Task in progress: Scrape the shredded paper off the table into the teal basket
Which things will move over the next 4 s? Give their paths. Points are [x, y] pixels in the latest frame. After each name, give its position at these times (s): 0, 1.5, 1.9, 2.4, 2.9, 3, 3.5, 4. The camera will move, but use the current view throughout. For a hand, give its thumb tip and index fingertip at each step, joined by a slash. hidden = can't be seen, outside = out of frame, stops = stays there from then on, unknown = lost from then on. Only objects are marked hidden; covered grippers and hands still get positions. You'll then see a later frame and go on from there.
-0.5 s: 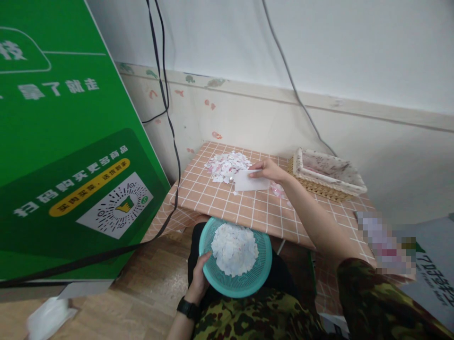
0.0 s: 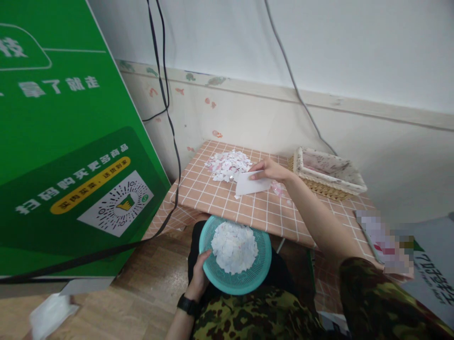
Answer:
white flat scraper: [253, 183] [256, 188] [256, 190] [252, 188] [259, 195] [259, 196] [255, 195] [260, 201]
right hand: [252, 179]/[247, 176] [254, 184]/[249, 182] [256, 185]/[249, 183] [258, 187]/[250, 185] [265, 192]/[258, 191] [264, 193]/[257, 191] [262, 193]/[255, 191] [266, 198]/[259, 194]

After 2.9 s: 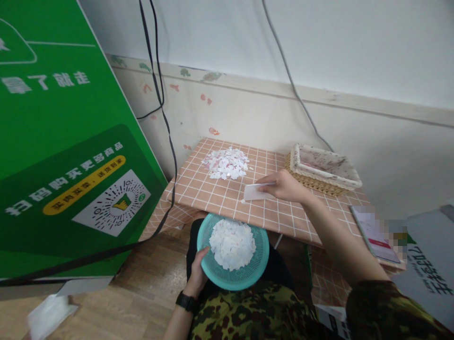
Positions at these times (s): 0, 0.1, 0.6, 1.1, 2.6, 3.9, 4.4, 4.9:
white flat scraper: [256, 192] [256, 193] [251, 192] [257, 197] [250, 202] [251, 203] [267, 208] [261, 224]
right hand: [261, 188]/[254, 187] [261, 189]/[254, 188] [258, 190]/[251, 188] [263, 194]/[256, 190] [256, 200]/[250, 196] [258, 201]/[252, 196] [253, 185]/[253, 192] [242, 201]/[241, 202]

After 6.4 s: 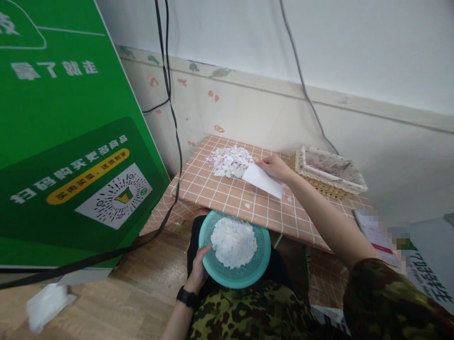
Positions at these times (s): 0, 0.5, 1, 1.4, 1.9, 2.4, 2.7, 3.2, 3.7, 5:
white flat scraper: [263, 179] [253, 197] [277, 181] [294, 180] [285, 179] [316, 198] [305, 201] [294, 175] [288, 178] [259, 185]
left hand: [210, 244]/[216, 239] [211, 245]/[215, 240] [211, 244]/[216, 240] [211, 244]/[215, 241] [212, 244]/[217, 239] [212, 244]/[215, 241] [213, 244]/[216, 241] [212, 244]/[216, 241] [213, 244]/[217, 239] [219, 251]/[222, 239]
right hand: [255, 160]/[263, 172] [256, 180]/[259, 186] [283, 168]/[283, 173] [299, 165]/[300, 169] [288, 181]/[285, 178] [319, 193]/[312, 192] [300, 192]/[293, 192] [293, 166]/[289, 165] [294, 177]/[288, 171] [265, 189]/[262, 183]

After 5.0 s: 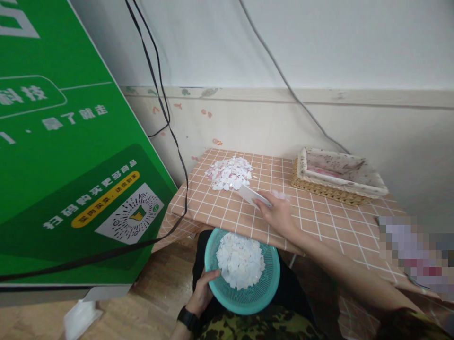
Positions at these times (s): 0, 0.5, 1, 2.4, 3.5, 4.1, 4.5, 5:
white flat scraper: [253, 197] [250, 183] [259, 178] [269, 185] [261, 187] [261, 188] [264, 187] [254, 191]
right hand: [259, 202]/[257, 195] [255, 181]/[256, 177] [263, 178]/[264, 175] [271, 185]/[272, 182] [264, 188]/[266, 185] [261, 188]/[263, 185] [264, 186]/[266, 184] [258, 191]/[259, 188]

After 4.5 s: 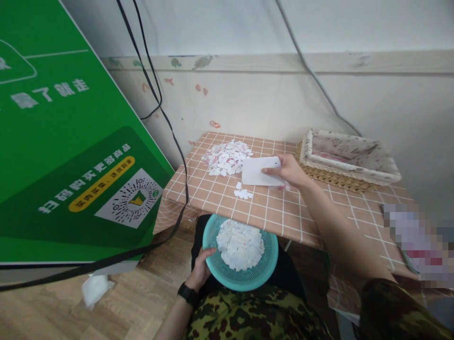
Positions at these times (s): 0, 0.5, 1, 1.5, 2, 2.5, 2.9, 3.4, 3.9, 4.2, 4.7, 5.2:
white flat scraper: [262, 172] [252, 177] [250, 175] [249, 176] [253, 177] [258, 177] [264, 177] [266, 179] [267, 182] [264, 186] [264, 183] [272, 183]
right hand: [263, 172]/[265, 169] [256, 176]/[258, 174] [254, 176]/[256, 174] [253, 177]/[256, 176] [257, 178]/[259, 177] [263, 178]/[264, 175] [269, 177]/[267, 175] [271, 184]/[268, 182] [271, 186]/[270, 180] [270, 189]/[266, 186] [268, 188]/[264, 185] [276, 186]/[274, 184]

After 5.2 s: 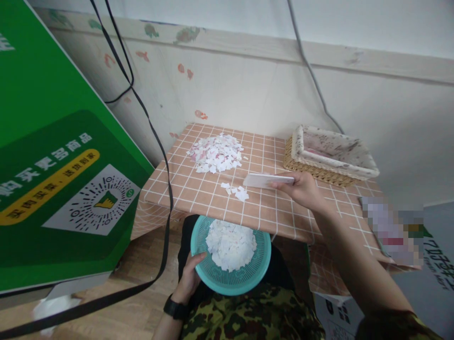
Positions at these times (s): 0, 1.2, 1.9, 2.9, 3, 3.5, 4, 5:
teal plastic basket: [231, 253] [238, 271] [239, 274] [238, 274] [236, 272] [229, 271] [227, 270] [226, 269]
white flat scraper: [268, 180] [269, 205] [260, 221] [267, 218] [263, 217] [257, 196] [254, 196] [253, 193]
small clump of white paper scraps: [240, 194] [242, 204] [246, 210] [239, 221] [239, 222] hidden hidden hidden
left hand: [205, 252]/[208, 238] [201, 261]/[209, 255] [203, 263]/[210, 254] [200, 259]/[210, 251] [199, 258]/[208, 250] [192, 257]/[199, 251] stops
right hand: [272, 184]/[269, 182] [274, 210]/[268, 205] [268, 227]/[260, 221] [274, 225]/[266, 216] [272, 223]/[263, 216] [264, 204]/[258, 198] [263, 202]/[259, 198] [261, 200]/[253, 196]

